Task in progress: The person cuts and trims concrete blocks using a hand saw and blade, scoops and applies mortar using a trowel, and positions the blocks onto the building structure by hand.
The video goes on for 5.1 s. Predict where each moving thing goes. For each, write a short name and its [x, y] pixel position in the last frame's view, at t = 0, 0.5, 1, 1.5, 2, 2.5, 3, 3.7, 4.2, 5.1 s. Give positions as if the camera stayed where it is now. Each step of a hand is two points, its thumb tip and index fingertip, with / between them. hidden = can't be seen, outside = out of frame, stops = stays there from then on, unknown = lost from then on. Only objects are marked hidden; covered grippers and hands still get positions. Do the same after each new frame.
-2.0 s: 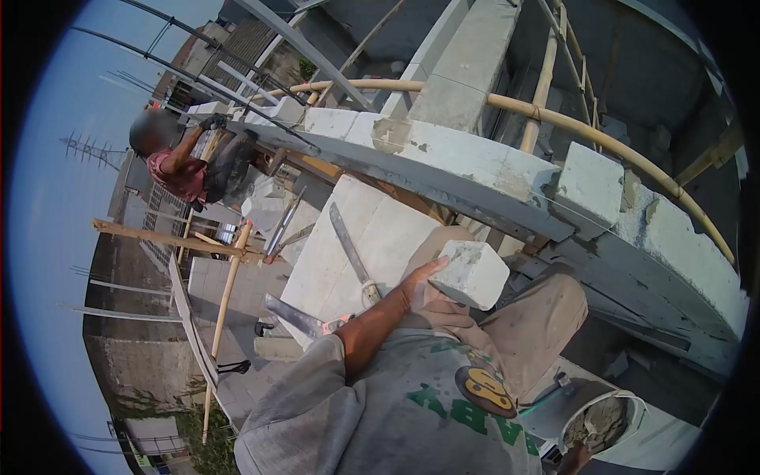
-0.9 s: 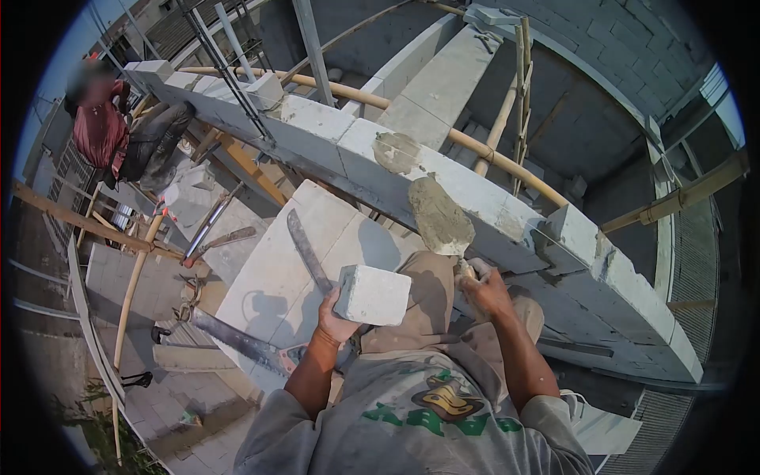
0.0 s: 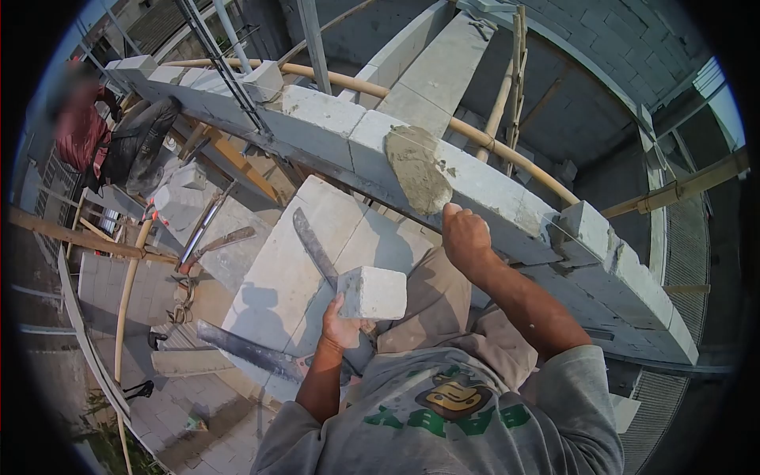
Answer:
small white concrete block: [373, 293] [372, 294] [374, 286] [356, 287] [377, 261] [457, 260] [461, 253] [422, 125] [411, 125] [416, 127]
mortar trowel: [425, 184] [424, 154] [435, 196] [417, 183] [553, 326] [580, 374] hidden hidden hidden hidden
left hand: [337, 294]/[357, 282] [337, 294]/[357, 283] [341, 284]/[359, 274] [319, 288]/[344, 275] [355, 252]/[384, 255] [425, 252]/[446, 247] [455, 291]/[425, 222] [397, 221]/[365, 196] [428, 167]/[379, 141] [431, 168]/[383, 145]
right hand: [455, 229]/[458, 219] [444, 188]/[448, 180] [469, 243]/[471, 227] [449, 227]/[449, 211] [536, 368]/[542, 361] [568, 369]/[575, 370] [479, 294]/[491, 224] [425, 137]/[442, 95] [411, 143]/[422, 98] [425, 113]/[438, 111]

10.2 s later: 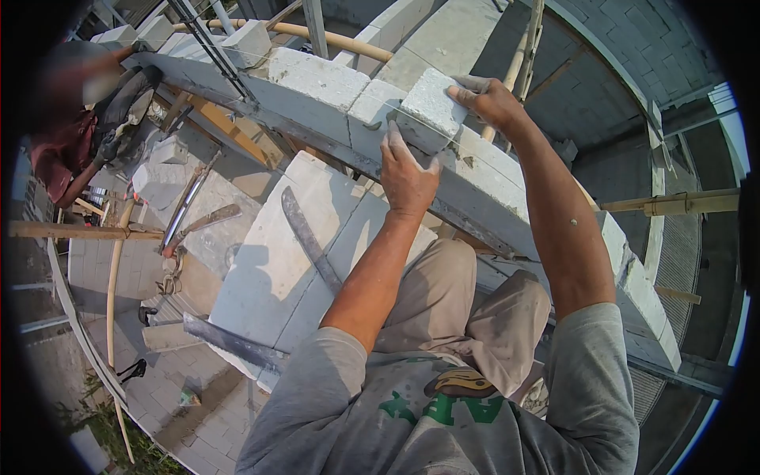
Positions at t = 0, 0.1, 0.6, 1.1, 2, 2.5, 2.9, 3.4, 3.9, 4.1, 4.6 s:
left hand: [436, 160]/[389, 124] [436, 159]/[389, 124] [436, 160]/[390, 126] [437, 158]/[392, 128] [438, 158]/[386, 125] [437, 163]/[382, 136] [437, 162]/[379, 136] [440, 155]/[388, 122] stops
right hand: [448, 90]/[451, 83] [448, 91]/[453, 86] [450, 90]/[452, 85] [449, 90]/[454, 83] [450, 87]/[456, 83] [449, 88]/[455, 82] [447, 90]/[454, 84] [447, 91]/[452, 84] outside [422, 30]/[423, 65] outside/[440, 37]

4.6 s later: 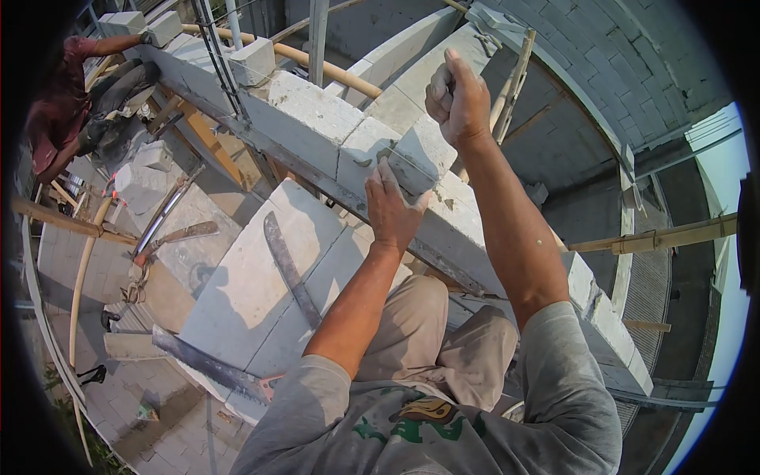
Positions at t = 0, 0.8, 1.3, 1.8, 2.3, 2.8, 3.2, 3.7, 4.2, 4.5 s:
long machete blade: [290, 272] [290, 272] [290, 272] [290, 272] [297, 296] [268, 285] [297, 249] [349, 208] stops
left hand: [424, 192]/[383, 162] [427, 195]/[382, 160] [366, 178]/[344, 157] [344, 218]/[324, 199] [335, 334]/[299, 329] [287, 331]/[269, 318] [301, 318]/[286, 294] [328, 251]/[321, 233] [337, 254]/[330, 240] [331, 262]/[323, 245]
right hand: [455, 51]/[445, 89] [453, 84]/[444, 124] [556, 288]/[538, 310] [475, 330]/[471, 348] [353, 351]/[361, 342] [439, 257]/[441, 256] [433, 152]/[435, 136] stops

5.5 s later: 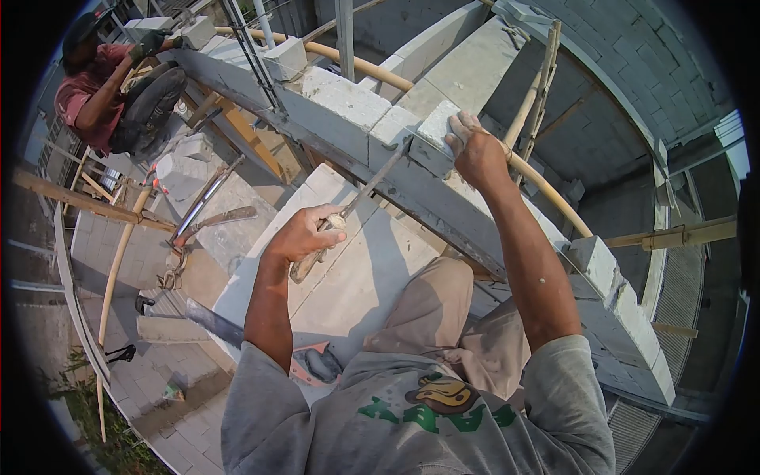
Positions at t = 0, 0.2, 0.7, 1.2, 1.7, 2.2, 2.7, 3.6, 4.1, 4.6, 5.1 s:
long machete blade: [369, 188] [364, 188] [314, 233] [346, 247] [373, 235] [414, 240] [452, 290] [471, 299] [484, 306] [473, 301] [508, 316]
left hand: [345, 239]/[346, 217] [335, 245]/[335, 223] [315, 283]/[321, 271] [374, 296]/[370, 278] [415, 319]/[400, 292] [350, 258]/[345, 250] [411, 194]/[373, 158] [451, 176]/[406, 140] [449, 176]/[406, 137] [372, 223]/[349, 201] [373, 268]/[355, 242]
right hand: [451, 139]/[455, 118] [451, 138]/[454, 118] [451, 138]/[453, 118] [365, 278]/[393, 277] [392, 281]/[400, 283] [418, 292]/[417, 305] [465, 351]/[474, 350] [476, 363]/[481, 364] [483, 365]/[488, 367] [484, 363]/[498, 352] [514, 373]/[520, 367]

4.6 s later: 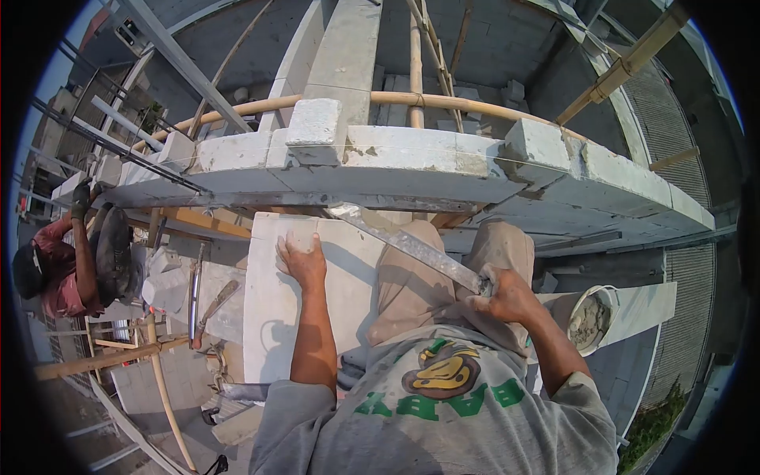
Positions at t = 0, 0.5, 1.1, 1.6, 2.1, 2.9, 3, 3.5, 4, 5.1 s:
long machete blade: [422, 253] [471, 247] [476, 177] [472, 228] [476, 242] [506, 249] [517, 245] [502, 225] [452, 248] [546, 304]
left hand: [314, 237]/[286, 231] [342, 272]/[315, 260] [370, 263]/[348, 242] [371, 266]/[349, 246] [369, 264]/[347, 245] stops
right hand: [472, 303]/[484, 285] [515, 296]/[521, 286] [472, 217]/[465, 224] [480, 271]/[476, 279] [489, 285]/[492, 292] [535, 298]/[535, 309] [540, 299]/[538, 311] [530, 268]/[530, 278] [494, 282]/[496, 289] [546, 325]/[547, 325]

